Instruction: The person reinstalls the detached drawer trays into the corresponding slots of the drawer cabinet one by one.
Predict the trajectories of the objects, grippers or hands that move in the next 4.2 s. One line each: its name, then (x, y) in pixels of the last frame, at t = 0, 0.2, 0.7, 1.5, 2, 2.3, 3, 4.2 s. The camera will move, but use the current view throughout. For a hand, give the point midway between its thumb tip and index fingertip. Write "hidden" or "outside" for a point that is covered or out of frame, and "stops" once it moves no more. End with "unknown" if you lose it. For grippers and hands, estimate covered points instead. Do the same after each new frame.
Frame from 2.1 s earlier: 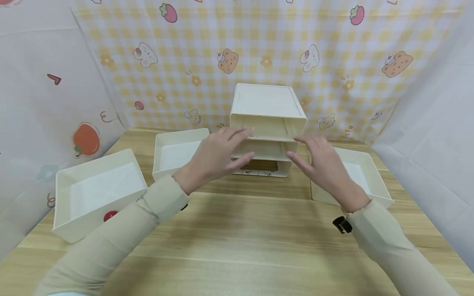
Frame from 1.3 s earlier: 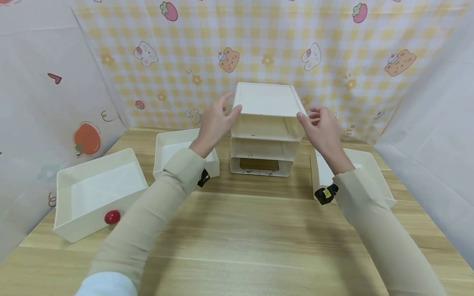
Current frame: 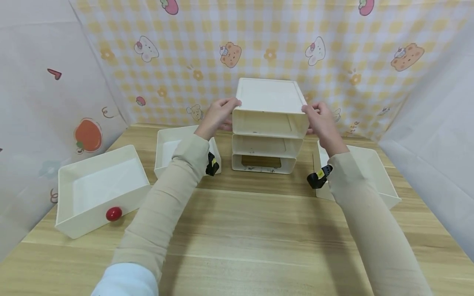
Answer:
cream plastic drawer cabinet: (269, 125) (269, 125) (268, 127) (268, 134) stops
left hand: (237, 100) (237, 100) (236, 103) (234, 109) (233, 111) (233, 111) (220, 111) (104, 138)
right hand: (303, 107) (304, 107) (305, 110) (308, 119) stops

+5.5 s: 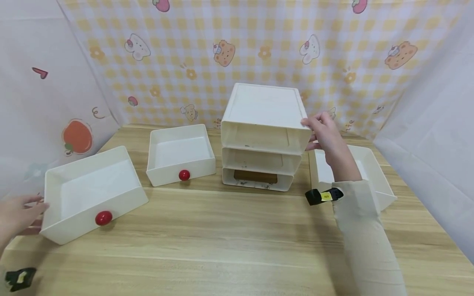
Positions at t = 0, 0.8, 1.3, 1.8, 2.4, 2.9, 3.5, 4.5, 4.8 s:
cream drawer tray with red knob: hidden hidden hidden (94, 175) (139, 181) (172, 200) (203, 212) (245, 222) (252, 222)

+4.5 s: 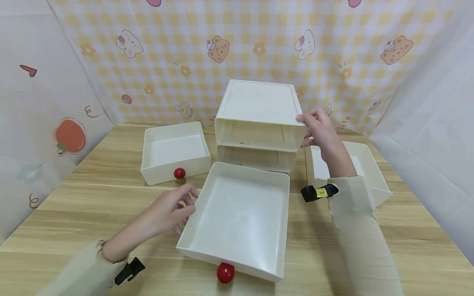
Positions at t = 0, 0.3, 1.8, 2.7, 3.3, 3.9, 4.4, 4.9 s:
cream drawer tray with red knob: (240, 220) (247, 220) (248, 218) (250, 208) (251, 200) (251, 196) (251, 194) (252, 192)
left hand: (194, 205) (200, 205) (203, 204) (208, 198) (211, 189) (212, 182) (214, 178) (215, 175)

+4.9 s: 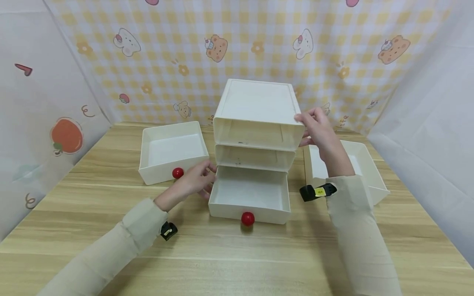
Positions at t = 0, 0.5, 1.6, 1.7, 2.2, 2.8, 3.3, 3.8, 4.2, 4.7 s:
left hand: (213, 175) (215, 171) (251, 209) (251, 208) (251, 207) (252, 205) (252, 196) (251, 189) (251, 184) (251, 184)

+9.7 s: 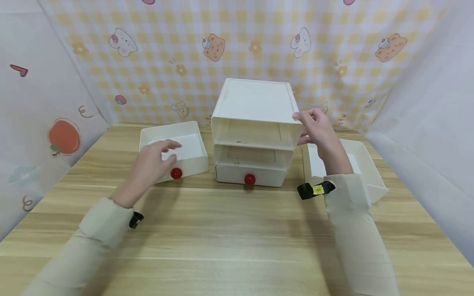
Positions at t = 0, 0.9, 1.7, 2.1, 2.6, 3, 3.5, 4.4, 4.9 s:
cream drawer tray with red knob: (173, 151) (173, 151) (172, 152) (170, 153) (165, 157) (159, 166) (150, 186) (196, 204) (228, 210)
left hand: (174, 151) (134, 151) (135, 154) (133, 156) (125, 157) (117, 165) (96, 187) (145, 195) (176, 196)

